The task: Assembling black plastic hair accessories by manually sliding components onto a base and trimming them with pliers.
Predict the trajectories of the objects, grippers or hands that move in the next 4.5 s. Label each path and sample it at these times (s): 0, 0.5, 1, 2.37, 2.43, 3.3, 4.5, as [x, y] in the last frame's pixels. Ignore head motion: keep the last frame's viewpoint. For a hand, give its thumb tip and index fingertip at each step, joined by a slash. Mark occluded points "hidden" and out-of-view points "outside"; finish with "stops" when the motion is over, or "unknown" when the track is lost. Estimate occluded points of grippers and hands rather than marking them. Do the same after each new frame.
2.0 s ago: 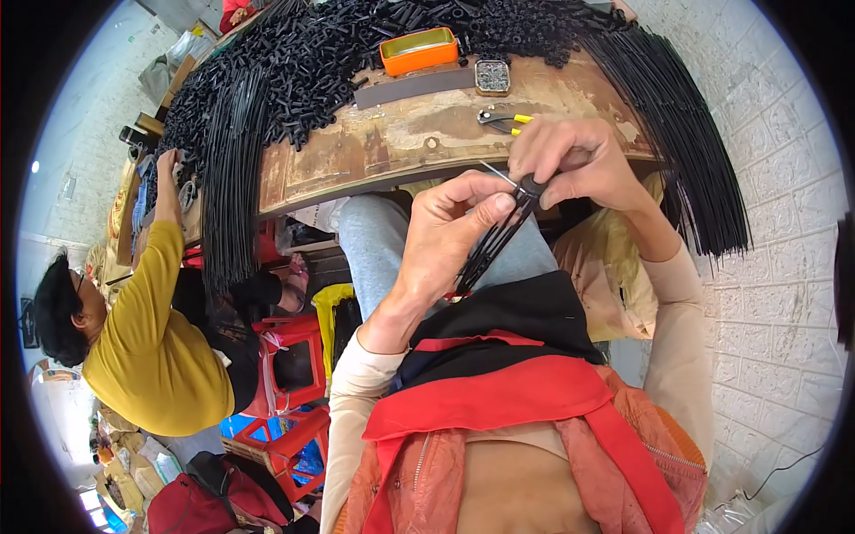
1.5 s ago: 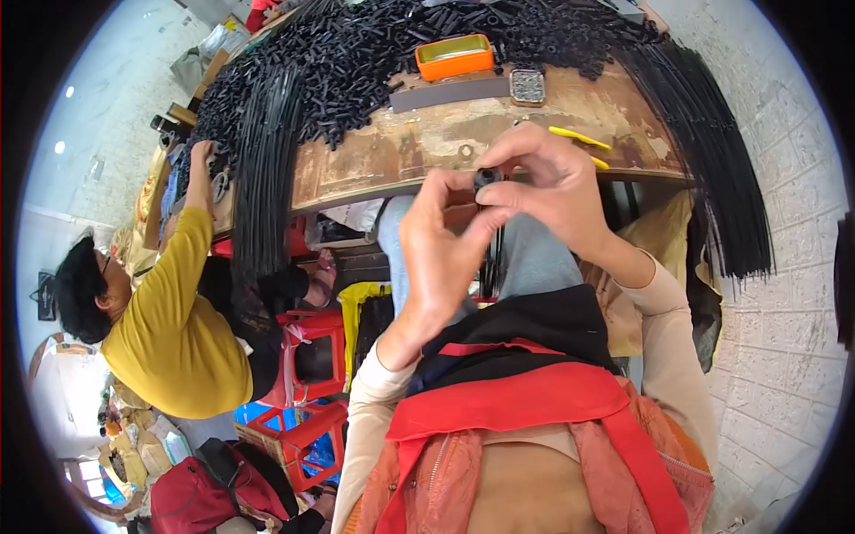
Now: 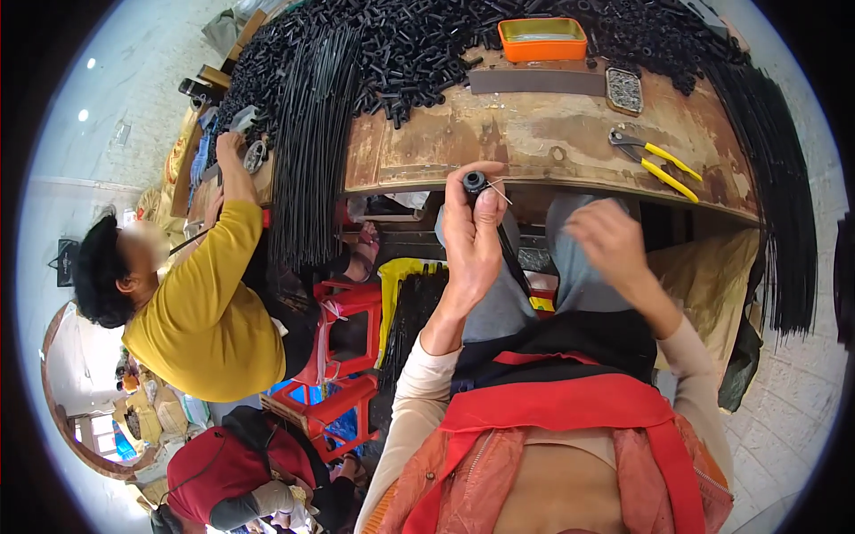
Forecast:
black rib bundle with round plastic hub: [500, 230] [512, 242] [527, 291] [552, 280] [555, 278] [520, 289] [525, 293]
yellow-handled pliers: [652, 160] [661, 142] [600, 261] [631, 271] [628, 281] [571, 292] [583, 309]
left hand: [496, 188]/[495, 165] [519, 202]/[511, 192] [556, 284]/[564, 237] [589, 295]/[599, 244] [583, 292]/[598, 246] [491, 208]/[538, 264] [500, 218]/[539, 271]
right hand: [577, 230]/[583, 222] [655, 162]/[657, 146] [621, 258]/[592, 220] [651, 312]/[650, 269] [652, 323]/[642, 281] [568, 306]/[565, 313] [583, 310]/[575, 343]

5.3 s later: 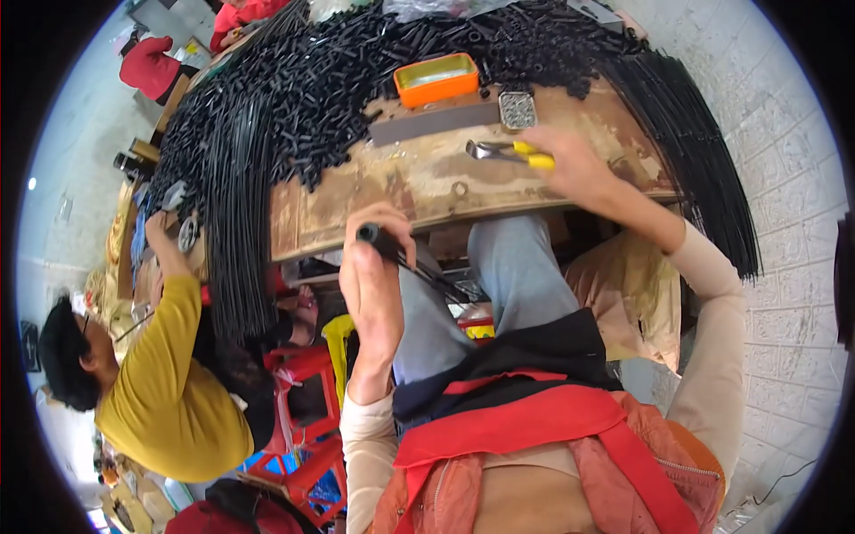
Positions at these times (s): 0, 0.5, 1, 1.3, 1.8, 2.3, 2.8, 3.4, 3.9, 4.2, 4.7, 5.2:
black rib bundle with round plastic hub: [412, 264] [446, 249] [460, 296] [462, 317] [504, 308] [504, 311] [505, 315] [469, 301] [481, 310] [477, 314] [486, 314] [212, 308]
yellow-handled pliers: [517, 152] [517, 90] [542, 157] [565, 254] [630, 279] [633, 291] [616, 353] [556, 294] [569, 337] [562, 338] [577, 332] [610, 164]
left hand: [361, 245]/[408, 223] [434, 222]/[462, 233] [444, 268]/[471, 251] [443, 280]/[474, 243] [500, 267]/[525, 236] unknown
right hand: [530, 166]/[522, 149] [528, 105]/[525, 96] [516, 170]/[505, 171] [513, 239]/[509, 237] [547, 273]/[550, 257] [552, 278]/[561, 257] [545, 289]/[557, 269] [536, 278]/[538, 258] [559, 314]/[538, 286] [550, 317]/[570, 324] [571, 324]/[572, 312] [588, 165]/[595, 159]

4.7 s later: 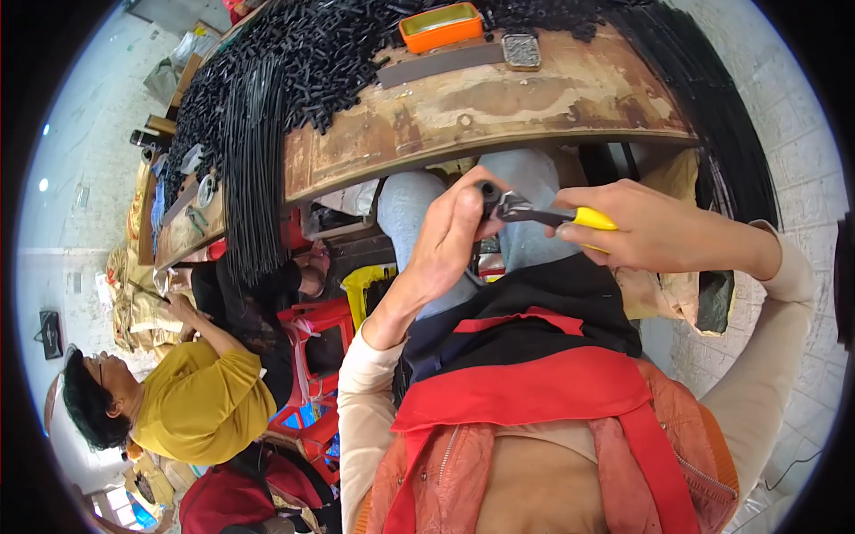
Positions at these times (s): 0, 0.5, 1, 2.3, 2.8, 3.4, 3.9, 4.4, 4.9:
black rib bundle with round plastic hub: [481, 224] [222, 241] [395, 336] hidden hidden hidden hidden hidden hidden
yellow-handled pliers: [564, 218] [605, 99] [612, 110] stops
bunch of thin black ribs: hidden hidden hidden outside [380, 43] [430, 68] [446, 44] [368, 90] [404, 120]
left hand: [471, 193]/[505, 206] [58, 164]/[80, 125] [382, 252]/[383, 256] [505, 77]/[522, 66] [381, 66]/[419, 77] [429, 58]/[461, 71] [457, 76]/[475, 83] [388, 158]/[409, 131] [395, 108]/[434, 92]
right hand: [570, 237]/[573, 231] [592, 107]/[600, 103] [692, 90]/[698, 93] unknown

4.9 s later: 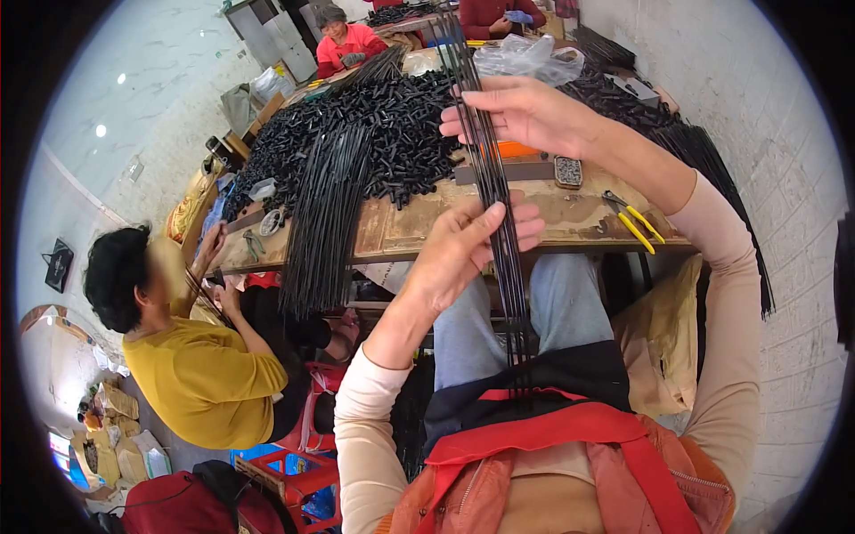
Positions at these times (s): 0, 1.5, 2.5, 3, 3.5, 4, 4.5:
bunch of thin black ribs: [497, 207] [492, 217] [502, 244] [505, 203] [507, 178] [508, 167] [503, 198]
left hand: [495, 197]/[517, 191] [491, 198]/[509, 197] [473, 188]/[505, 203] [490, 216]/[494, 204] [512, 225]/[516, 199] [515, 209]/[511, 178] [503, 183]/[504, 168]
right hand: [470, 90]/[450, 97] [481, 131]/[456, 133] [511, 300]/[501, 293] [496, 251]/[489, 241] [513, 156]/[512, 155] [514, 132]/[515, 132] [550, 181]/[514, 160]

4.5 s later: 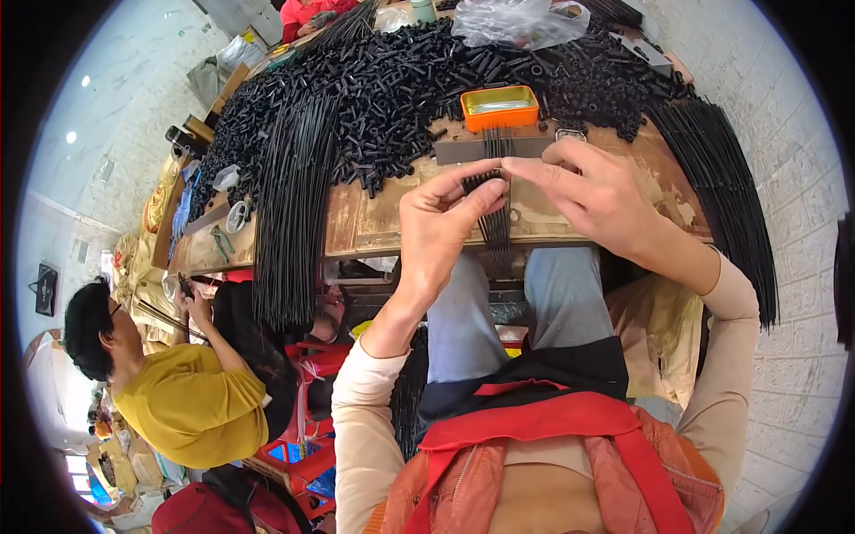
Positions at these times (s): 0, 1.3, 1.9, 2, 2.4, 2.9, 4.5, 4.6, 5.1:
thin silver wire: hidden [510, 179] [491, 177] [485, 174] [488, 235] [506, 291] [504, 286] stops
left hand: [495, 187]/[496, 164] [496, 196]/[502, 175] [503, 194]/[505, 172] [509, 240]/[507, 199] [511, 259]/[519, 207] [498, 244]/[526, 212] [489, 241]/[526, 210] [496, 243]/[525, 210] [489, 243]/[525, 210]
right hand: [556, 185]/[512, 163] [543, 198]/[518, 168] [550, 185]/[522, 163] [530, 170]/[506, 143] [505, 103]/[504, 99] [514, 108]/[510, 108] [526, 135]/[524, 128] [530, 134]/[526, 128] [501, 106]/[496, 100]

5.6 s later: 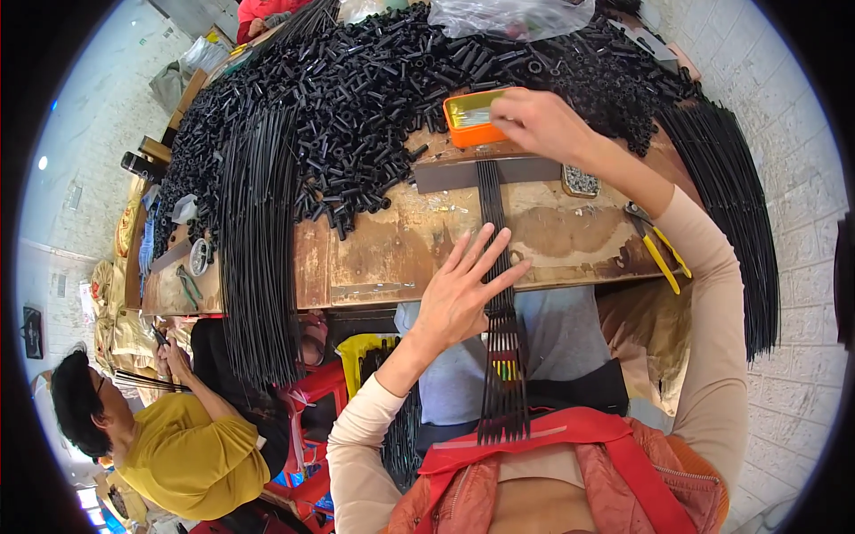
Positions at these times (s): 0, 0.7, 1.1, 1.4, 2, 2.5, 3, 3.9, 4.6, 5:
bunch of thin black ribs: [500, 287] [500, 294] [501, 295] [501, 294] [500, 279] [596, 244] [551, 277] [519, 300] stops
thin silver wire: [504, 435] [488, 471] [489, 471] [496, 472] [505, 381] hidden hidden hidden hidden hidden
thin silver wire: hidden [484, 157] [474, 155] [475, 157] [483, 159] hidden hidden hidden [512, 293] [510, 290]
left hand: [477, 300]/[527, 263] [479, 300]/[529, 264] [478, 300]/[528, 263] [478, 302]/[529, 264] [465, 245]/[484, 197] [546, 256]/[576, 286] [538, 282]/[540, 271] [517, 384]/[518, 372] [395, 114]/[392, 110] [370, 103]/[365, 93]
right hand: [504, 123]/[499, 119] [523, 158]/[504, 150] [511, 154]/[495, 147] [513, 150]/[506, 142] [539, 343]/[489, 286] [724, 100]/[650, 135] [592, 263]/[606, 214] [515, 330]/[508, 340] [510, 303]/[508, 298] [508, 301]/[506, 298]

